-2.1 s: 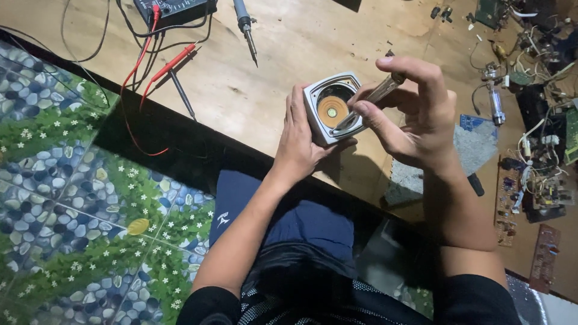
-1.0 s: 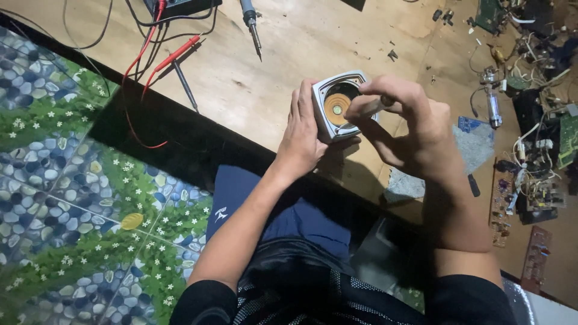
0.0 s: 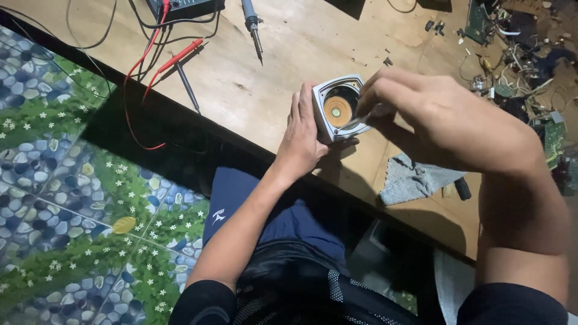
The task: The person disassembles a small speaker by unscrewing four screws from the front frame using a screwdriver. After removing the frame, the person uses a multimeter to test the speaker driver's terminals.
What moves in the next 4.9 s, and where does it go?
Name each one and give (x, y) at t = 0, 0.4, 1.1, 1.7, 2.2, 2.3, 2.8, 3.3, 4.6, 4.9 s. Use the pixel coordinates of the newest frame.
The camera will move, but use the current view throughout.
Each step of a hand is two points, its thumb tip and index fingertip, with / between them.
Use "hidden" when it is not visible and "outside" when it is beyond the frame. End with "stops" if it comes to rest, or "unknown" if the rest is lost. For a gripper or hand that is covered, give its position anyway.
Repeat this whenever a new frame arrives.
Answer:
left hand: (327, 144)/(311, 82) (347, 143)/(309, 83) (356, 146)/(312, 82) (356, 145)/(310, 82) (347, 143)/(310, 81) (349, 141)/(308, 80) (322, 141)/(311, 81) (350, 139)/(312, 81) (355, 144)/(309, 81) (352, 144)/(309, 82)
right hand: (388, 120)/(369, 104) (389, 125)/(374, 106) (390, 130)/(370, 101) (392, 125)/(372, 102) (377, 113)/(379, 89) (391, 128)/(375, 95) (385, 116)/(377, 84) (386, 126)/(370, 94) (395, 131)/(374, 97) (406, 134)/(376, 97)

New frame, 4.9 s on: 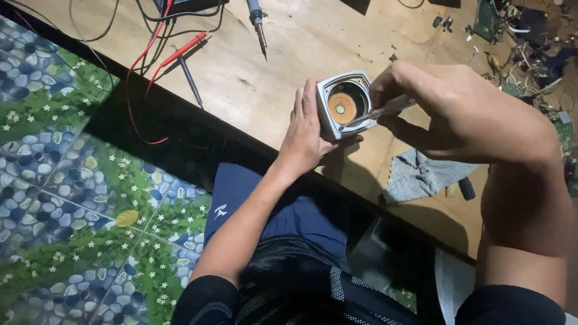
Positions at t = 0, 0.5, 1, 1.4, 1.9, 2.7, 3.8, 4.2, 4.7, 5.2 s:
clear-handled screwdriver: (379, 111) (403, 79) (356, 120) (387, 99) (418, 57) (407, 62) (413, 64) (421, 62) hidden hidden
silver speaker front frame: (349, 104) (346, 106) (345, 105) (343, 106) (344, 108) (346, 108) (346, 108) (346, 108) (346, 105) (393, 75)
small dark screw: (341, 128) (339, 131) (338, 129) (354, 108) (400, 62) (392, 60) (391, 64) (388, 63) hidden hidden
left hand: (355, 141)/(313, 76) (359, 143)/(314, 77) (341, 145)/(314, 80) (348, 147)/(313, 79) (360, 144)/(312, 81) (360, 144)/(313, 83) (359, 145)/(313, 83) (358, 146)/(311, 83) (355, 143)/(314, 80) (345, 143)/(318, 88)
right hand: (411, 130)/(382, 93) (407, 77)/(392, 55) (354, 132)/(347, 122) (367, 107)/(360, 99) (407, 62)/(406, 61) (400, 65)/(398, 58) (399, 63)/(402, 63) (406, 63)/(407, 60) (348, 145)/(348, 69) (376, 118)/(399, 44)

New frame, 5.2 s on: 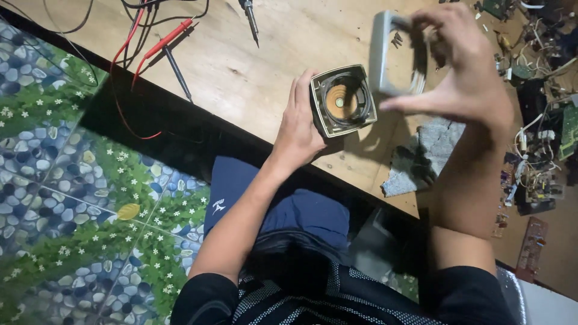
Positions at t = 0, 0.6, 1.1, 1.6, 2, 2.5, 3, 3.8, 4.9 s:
clear-handled screwdriver: hidden hidden hidden (444, 45) (414, 40) (407, 46) (430, 71) (395, 75) hidden
dark blue speaker housing: (341, 104) (341, 104) (337, 103) (339, 101) (321, 101) (309, 100) (293, 76) (284, 22) (281, 19)
silver speaker front frame: (397, 56) (375, 69) (375, 69) (375, 69) (375, 69) (375, 69) (375, 69) (375, 69) (338, 77)
speaker driver with orange cone: (342, 101) (341, 101) (338, 99) (388, 64) (371, 64) (370, 64) (391, 59) (374, 105) (359, 122)
left hand: (346, 129)/(316, 70) (344, 128)/(317, 70) (334, 125)/(310, 71) (338, 123)/(309, 71) (336, 130)/(288, 74) (324, 129)/(275, 75) (295, 99)/(258, 51) (288, 57)/outside (336, 98)/(334, 77)
right hand: (380, 102)/(408, 16) (377, 78)/(399, 31) (324, 114)/(353, 66) (388, 80)/(413, 23) (385, 58)/(386, 39) (387, 48)/(381, 56) (415, 43)/(407, 50) (383, 86)/(374, 82) (366, 143)/(370, 104)

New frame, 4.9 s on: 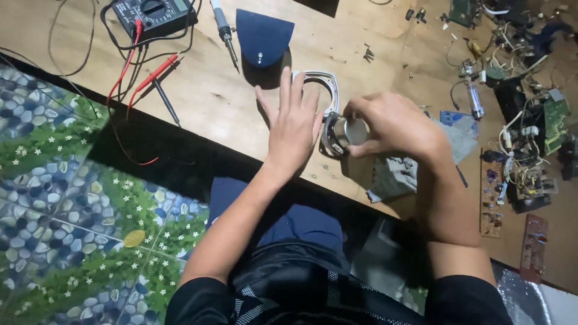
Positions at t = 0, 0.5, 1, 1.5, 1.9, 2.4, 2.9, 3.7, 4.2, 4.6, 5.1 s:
clear-handled screwdriver: hidden (391, 106) hidden hidden hidden (359, 120) (369, 119) stops
silver speaker front frame: (315, 95) (311, 75) (298, 76) stops
speaker driver with orange cone: (345, 134) (334, 126) (327, 121) stops
red multimeter probe: (157, 72) (157, 72) (157, 72) (157, 72) (179, 101) (193, 194) (287, 237) (311, 230) (304, 186) (306, 180) (298, 188)
black multimeter probe: (167, 102) (167, 102) (167, 102) (167, 102) (154, 98) (159, 122) (308, 156) (346, 209) (341, 188) (340, 178) (336, 176)
left hand: (321, 112)/(317, 93) (311, 89)/(301, 60) (212, 133)/(186, 132) (213, 145)/(125, 125) (170, 125)/(132, 108) (163, 138)/(169, 149) (300, 172)/(303, 171) (318, 179)/(310, 189) (292, 174)/(276, 144) (302, 183)/(263, 153) (296, 164)/(301, 191)
right hand: (353, 155)/(355, 116) (358, 134)/(342, 118) (347, 129)/(343, 85) (353, 127)/(348, 90) (355, 131)/(350, 95) (365, 132)/(359, 106) (329, 170)/(316, 132) (316, 237)/(327, 221) (313, 204)/(322, 201) (310, 192)/(319, 192) (311, 200)/(316, 195)

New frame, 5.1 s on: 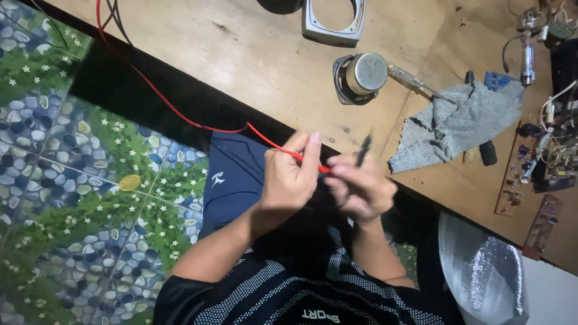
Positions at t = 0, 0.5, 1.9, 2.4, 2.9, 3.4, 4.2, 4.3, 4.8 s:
red multimeter probe: (318, 167) (315, 121) (333, 109) (333, 109) (331, 108) (333, 108) stops
black multimeter probe: (363, 153) (385, 115) (384, 121) stops
left hand: (317, 136)/(319, 166) (341, 104)/(331, 118) (350, 88)/(342, 115) (351, 89)/(346, 110) (348, 88)/(343, 110) (352, 87)/(347, 109) (354, 88)/(348, 111) stops
right hand: (327, 174)/(334, 169) (385, 128)/(393, 123) (394, 124)/(393, 122) (392, 124)/(392, 122) (388, 123)/(388, 123) (391, 124)/(389, 125) stops

